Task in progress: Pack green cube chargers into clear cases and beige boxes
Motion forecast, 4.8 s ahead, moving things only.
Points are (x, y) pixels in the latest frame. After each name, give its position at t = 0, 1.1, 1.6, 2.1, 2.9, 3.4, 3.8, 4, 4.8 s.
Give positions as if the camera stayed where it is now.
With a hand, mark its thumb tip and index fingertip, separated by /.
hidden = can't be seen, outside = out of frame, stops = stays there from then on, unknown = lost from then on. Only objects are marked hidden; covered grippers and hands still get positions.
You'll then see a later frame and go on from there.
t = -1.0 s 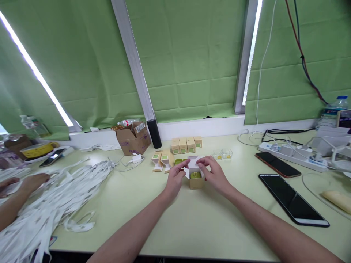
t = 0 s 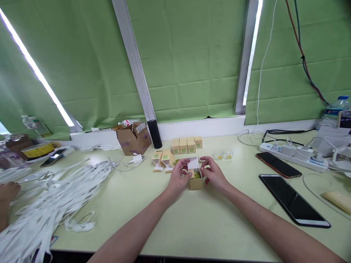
left hand: (193, 173)/(190, 163) (193, 173)/(187, 163) (192, 174)/(190, 171) (189, 174)/(190, 172) (189, 177)/(190, 177) (188, 179)/(189, 179) (187, 180)/(190, 181) (186, 181)/(190, 182) (182, 175)/(187, 177)
right hand: (200, 168)/(200, 161) (197, 171)/(197, 164) (198, 171)/(196, 164) (201, 173)/(200, 174) (203, 176)/(200, 177) (204, 178)/(201, 179) (205, 179)/(202, 180) (206, 180)/(203, 182) (207, 173)/(202, 168)

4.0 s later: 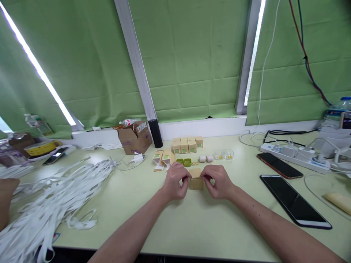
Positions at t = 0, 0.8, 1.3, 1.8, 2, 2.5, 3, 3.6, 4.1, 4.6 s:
small beige cardboard box: (196, 180) (196, 177) (195, 177) (198, 174) (197, 174) (197, 174) (197, 174) (205, 143) (201, 147) (200, 147)
left hand: (187, 180)/(190, 182) (183, 174)/(188, 177) (183, 176)/(190, 168) (188, 175)/(190, 178) (186, 175)/(189, 177) (186, 177)/(191, 176) (186, 175)/(190, 175) (186, 173)/(189, 175) stops
right hand: (206, 180)/(204, 182) (207, 173)/(203, 168) (204, 180)/(202, 172) (208, 171)/(205, 168) (211, 175)/(208, 176) (212, 175)/(206, 168) (204, 178)/(199, 168) (208, 144)/(207, 136) (205, 148)/(204, 143) (206, 151)/(202, 150)

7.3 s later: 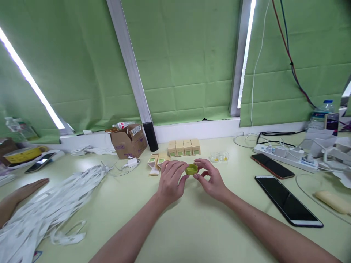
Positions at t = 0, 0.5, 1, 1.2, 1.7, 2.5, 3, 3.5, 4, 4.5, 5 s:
green square charger shell: (191, 169) (191, 170) (191, 175) (191, 176) (182, 164) (180, 164) (182, 165) (185, 168) (188, 171) (190, 172) (191, 173)
left hand: (186, 175)/(189, 167) (185, 169)/(185, 172) (183, 181)/(196, 169) (187, 181)/(195, 172) (182, 168)/(183, 158) (180, 166)/(181, 159) (182, 168)/(184, 159) (186, 171)/(185, 161) (192, 178)/(186, 165) (194, 181)/(188, 166) (196, 182)/(190, 168)
right hand: (196, 174)/(195, 162) (193, 177)/(189, 163) (191, 179)/(192, 171) (193, 176)/(192, 170) (197, 176)/(193, 173) (197, 174)/(192, 176) (197, 165)/(196, 163) (201, 162)/(199, 165) (195, 172)/(195, 169) (198, 173)/(192, 172) (197, 173)/(193, 174)

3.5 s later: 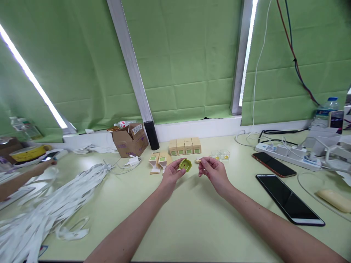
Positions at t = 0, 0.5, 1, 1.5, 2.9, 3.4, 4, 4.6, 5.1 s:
green square charger shell: (185, 166) (189, 169) (190, 170) stops
tiny yellow plastic insert: (198, 161) (195, 168) (193, 170) (193, 172) (192, 172) (191, 171) stops
left hand: (187, 170)/(185, 160) (193, 176)/(187, 163) (195, 179)/(188, 164) (196, 180)/(190, 166) (196, 179)/(189, 166) (196, 176)/(189, 164) (188, 170)/(189, 172) stops
right hand: (201, 160)/(199, 163) (195, 170)/(195, 168) (198, 171)/(193, 170) (197, 171)/(193, 172) (198, 175)/(191, 169) (198, 176)/(191, 164) stops

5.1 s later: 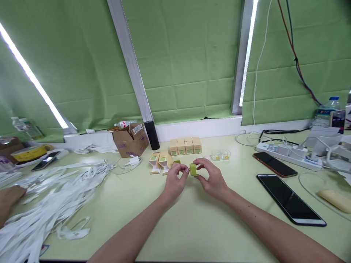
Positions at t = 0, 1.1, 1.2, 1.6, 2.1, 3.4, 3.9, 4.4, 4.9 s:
left hand: (188, 169)/(188, 172) (182, 167)/(182, 163) (186, 171)/(185, 162) (190, 175)/(191, 164) (190, 174)/(191, 164) (189, 173)/(190, 164) (190, 173)/(190, 162) (185, 166)/(184, 172) (184, 169)/(185, 164)
right hand: (198, 174)/(193, 164) (200, 171)/(196, 160) (200, 172)/(195, 161) (199, 174)/(194, 164) (199, 175)/(192, 170) (200, 174)/(190, 171) (198, 174)/(193, 165) stops

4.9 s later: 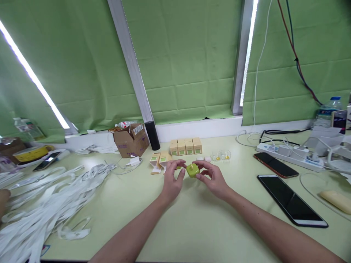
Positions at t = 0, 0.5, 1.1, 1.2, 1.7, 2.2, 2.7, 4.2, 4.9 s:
green square charger shell: (192, 170) (193, 175) (187, 166) (187, 166) (186, 166) (184, 164) (185, 164) (190, 168) (190, 169)
small pinkish-white rounded piece: (208, 159) (208, 159) (207, 160) (207, 160) (207, 156) (201, 156) (202, 161) (196, 168) (196, 170)
left hand: (184, 169)/(186, 165) (194, 182)/(197, 171) (186, 168)/(187, 160) (186, 168)/(187, 160) (185, 168)/(186, 160) (183, 166)/(184, 159) (182, 165)/(183, 159) (191, 170)/(188, 163) (193, 171)/(190, 167)
right hand: (196, 174)/(193, 165) (195, 174)/(191, 171) (211, 163)/(207, 163) (210, 164)/(206, 163) (217, 165)/(205, 161) (201, 164)/(203, 153) (201, 163)/(202, 159) (194, 166)/(193, 170) (195, 167)/(191, 165)

